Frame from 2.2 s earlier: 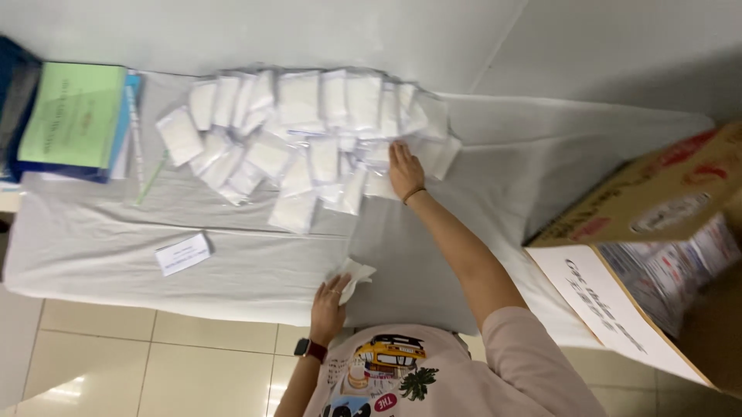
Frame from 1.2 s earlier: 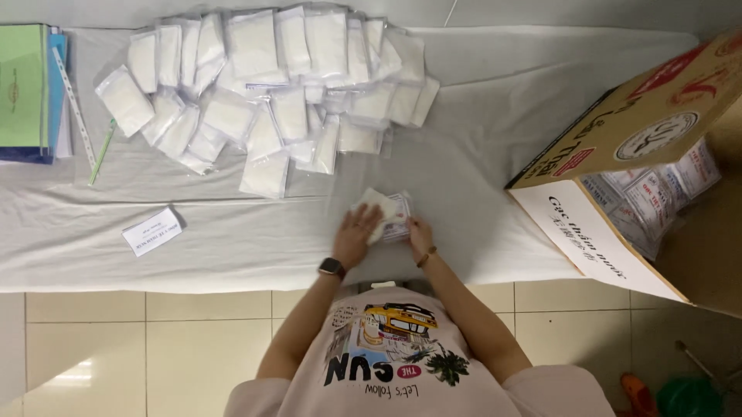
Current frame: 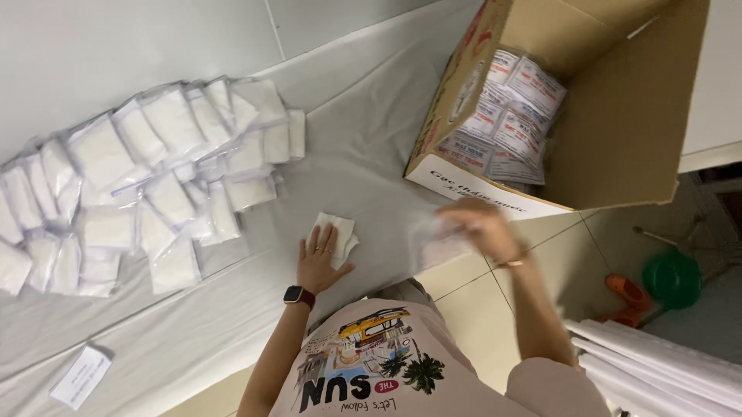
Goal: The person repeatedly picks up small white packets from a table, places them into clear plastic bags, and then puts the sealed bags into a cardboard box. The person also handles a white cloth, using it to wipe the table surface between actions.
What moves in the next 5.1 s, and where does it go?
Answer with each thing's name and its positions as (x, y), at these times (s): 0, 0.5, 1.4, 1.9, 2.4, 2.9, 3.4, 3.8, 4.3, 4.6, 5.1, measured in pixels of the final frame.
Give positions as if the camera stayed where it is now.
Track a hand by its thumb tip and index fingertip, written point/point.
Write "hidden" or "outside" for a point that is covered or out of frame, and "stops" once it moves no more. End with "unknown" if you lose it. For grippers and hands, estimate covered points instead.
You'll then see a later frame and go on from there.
white wiping cloth: (335, 237) (334, 238) (245, 331) (277, 249) (297, 215) (337, 227) (312, 245) (312, 246) (283, 270) (257, 304) (287, 230)
white gauze packet: (438, 240) (474, 127) hidden hidden hidden hidden hidden hidden hidden hidden hidden
white gauze packet: (242, 154) (242, 154) (258, 164) (296, 238) (318, 236) (338, 224) (517, 161) (508, 136) stops
white gauze packet: (276, 144) (276, 144) (276, 144) (276, 144) (276, 144) (276, 144) (276, 144) (276, 144) (276, 144) (291, 136) (311, 228)
left hand: (354, 268)/(334, 229) (340, 264)/(333, 233) (243, 343)/(252, 341) (286, 263)/(286, 239) (295, 235)/(300, 212) (325, 251)/(340, 227) (300, 269)/(307, 242) (301, 271)/(308, 242) (281, 287)/(283, 280) (260, 312)/(260, 309) (289, 253)/(294, 224)
right hand: (464, 222)/(444, 216) (476, 124)/(472, 106) (273, 161)/(263, 149) (329, 239)/(313, 241) (341, 247)/(326, 243) (363, 227)/(358, 233) (558, 156)/(552, 155) (543, 107)/(543, 80) (287, 169)/(278, 148) (300, 143)/(286, 133) (324, 222)/(323, 226)

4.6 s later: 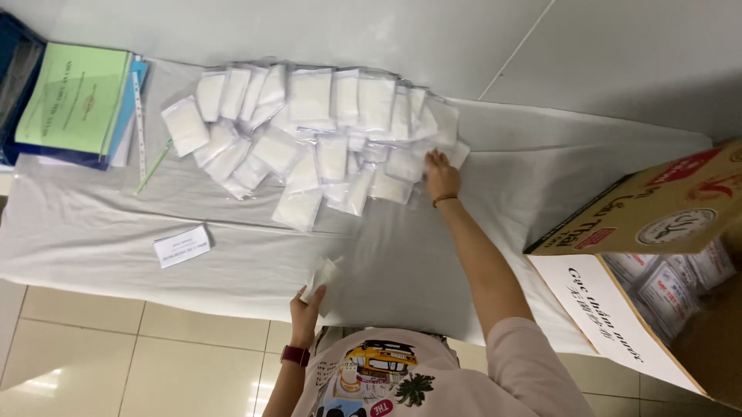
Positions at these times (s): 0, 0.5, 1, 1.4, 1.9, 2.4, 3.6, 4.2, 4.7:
white wiping cloth: (321, 278) (388, 235) (364, 244) (410, 252) (406, 246) (403, 251) (362, 225) (395, 234) (429, 251)
white gauze packet: (431, 156) (401, 242) (421, 241) (409, 249) (605, 311) (659, 288) stops
white gauze packet: (457, 155) (457, 155) (457, 155) (457, 155) (457, 155) (457, 155) (430, 225) (445, 244) (456, 267)
left hand: (323, 288)/(319, 283) (376, 254)/(399, 234) (341, 253)/(370, 246) (391, 269)/(419, 256) (385, 256)/(415, 241) (382, 263)/(411, 247) (361, 241)/(364, 245) (378, 245)/(397, 223) (409, 262)/(438, 248)
right hand: (436, 166)/(430, 151) (413, 244)/(407, 245) (444, 249)/(439, 239) (419, 275)/(418, 272) (655, 329)/(643, 315) outside (458, 222)/(449, 225) (473, 254)/(468, 258) (467, 278)/(465, 272)

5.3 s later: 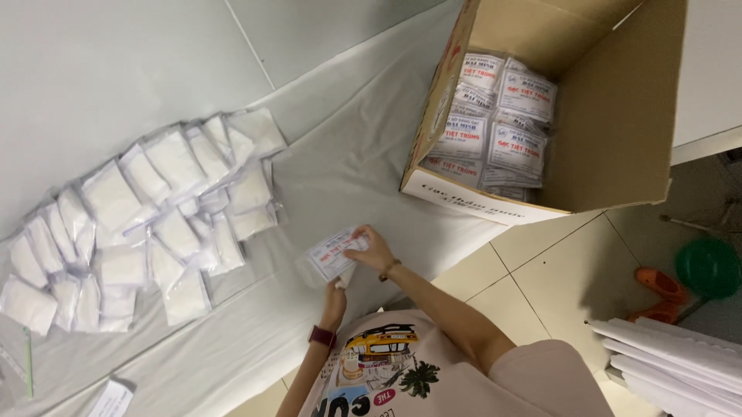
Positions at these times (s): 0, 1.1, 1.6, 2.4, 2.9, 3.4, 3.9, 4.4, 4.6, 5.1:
white wiping cloth: (343, 276) (284, 281) (264, 318) (251, 282) (265, 276) (300, 253) (327, 246) (299, 264) (300, 267) (291, 267)
white gauze packet: hidden hidden hidden (297, 231) (311, 248) (320, 271) (310, 253) (386, 213) (483, 132) hidden
white gauze packet: hidden hidden hidden (309, 217) (325, 207) stops
left hand: (339, 287)/(342, 276) (278, 292)/(283, 288) (253, 327)/(258, 324) (250, 294)/(258, 293) (250, 287)/(254, 280) (307, 275)/(308, 253) (331, 270)/(329, 245) (306, 287)/(301, 263) (296, 289)/(304, 257) (292, 295)/(291, 265)
right hand: (343, 255)/(351, 235) (387, 179)/(385, 177) (239, 155)/(192, 157) (358, 240)/(323, 223) (331, 243)/(307, 245) (335, 266)/(328, 264) (338, 250)/(340, 249) (424, 219)/(419, 207) (524, 109)/(517, 103) (475, 70)/(477, 60)

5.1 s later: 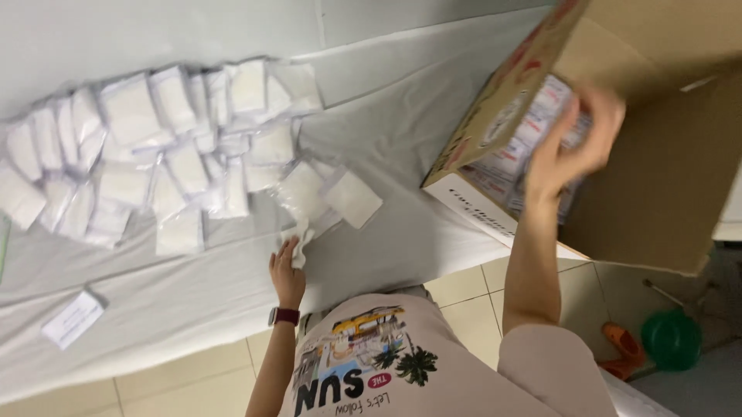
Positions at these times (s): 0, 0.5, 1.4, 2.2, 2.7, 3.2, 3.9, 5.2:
white wiping cloth: (297, 241) (270, 244) (268, 231) (301, 247) (301, 250) (273, 247) (303, 238) (313, 242)
white gauze packet: (352, 199) (360, 198) (335, 235) (576, 174) hidden hidden hidden hidden
white gauze packet: (301, 191) (301, 191) (301, 191) (301, 191) (301, 191) (308, 184) (337, 239) (560, 155)
left hand: (291, 269)/(297, 239) (269, 251)/(277, 253) (271, 249)/(261, 220) (292, 268)/(305, 242) (291, 273)/(302, 243) (277, 268)/(271, 240) (298, 256)/(311, 231) (300, 262)/(314, 234)
right hand: (566, 104)/(573, 94) (356, 218)/(359, 190) (349, 240)/(346, 238) (562, 173)/(561, 177) (530, 145)/(521, 137) (317, 220)/(311, 183) (352, 229)/(354, 222) (543, 177)/(532, 166)

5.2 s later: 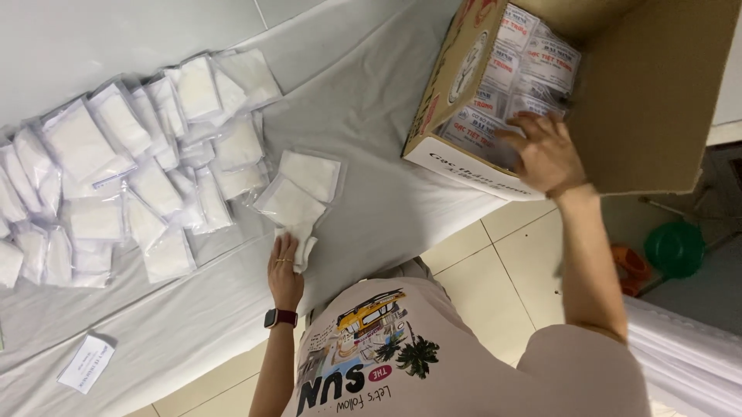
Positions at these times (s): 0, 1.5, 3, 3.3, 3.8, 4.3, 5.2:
white wiping cloth: (297, 247) (305, 229) (283, 233) (257, 232) (302, 224) (261, 224) (291, 234)
white gauze packet: (290, 205) (324, 229) hidden hidden hidden hidden hidden
white gauze packet: (311, 175) (311, 175) (311, 175) (298, 173) (318, 218) (322, 209) (569, 95)
left hand: (288, 269)/(296, 239) (300, 246)/(308, 222) (281, 257)/(280, 237) (260, 248)/(263, 245) (291, 241)/(303, 213) (263, 252)/(253, 218) (281, 255)/(287, 224)
right hand: (518, 147)/(504, 136) (338, 225)/(337, 219) (357, 222)/(356, 222) (316, 200)/(311, 164) (329, 243)/(321, 215) (343, 225)/(340, 219) (591, 91)/(589, 84)

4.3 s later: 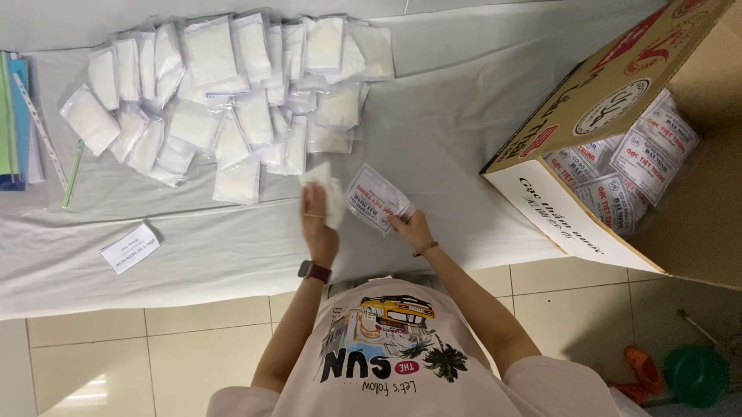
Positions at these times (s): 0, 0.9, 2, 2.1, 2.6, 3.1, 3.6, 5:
white wiping cloth: (322, 195) (344, 213) (296, 243) (288, 251) (279, 225) (316, 206) (296, 209) (310, 229)
white gauze packet: (378, 199) (698, 168) hidden hidden hidden hidden hidden hidden
white gauze packet: hidden hidden hidden hidden (353, 188) (342, 222) (325, 218) (606, 148)
white gauze packet: (325, 43) (325, 43) (312, 59) (318, 63) (354, 171) (369, 185) stops
white gauze packet: (373, 53) (373, 53) (373, 53) (373, 53) (376, 143) (391, 141) stops
left hand: (315, 221)/(319, 186) (327, 229)/(345, 203) (293, 267)/(288, 237) (287, 271)/(280, 246) (281, 243)/(271, 219) (316, 237)/(320, 203) (281, 227)/(288, 196) (300, 252)/(312, 222)
right hand: (390, 221)/(389, 214) (716, 172)/(718, 165) (330, 86)/(305, 64) (335, 84)/(314, 68) (385, 195)/(361, 192) (357, 228)/(341, 219) (351, 240)/(342, 234) (579, 149)/(590, 122)

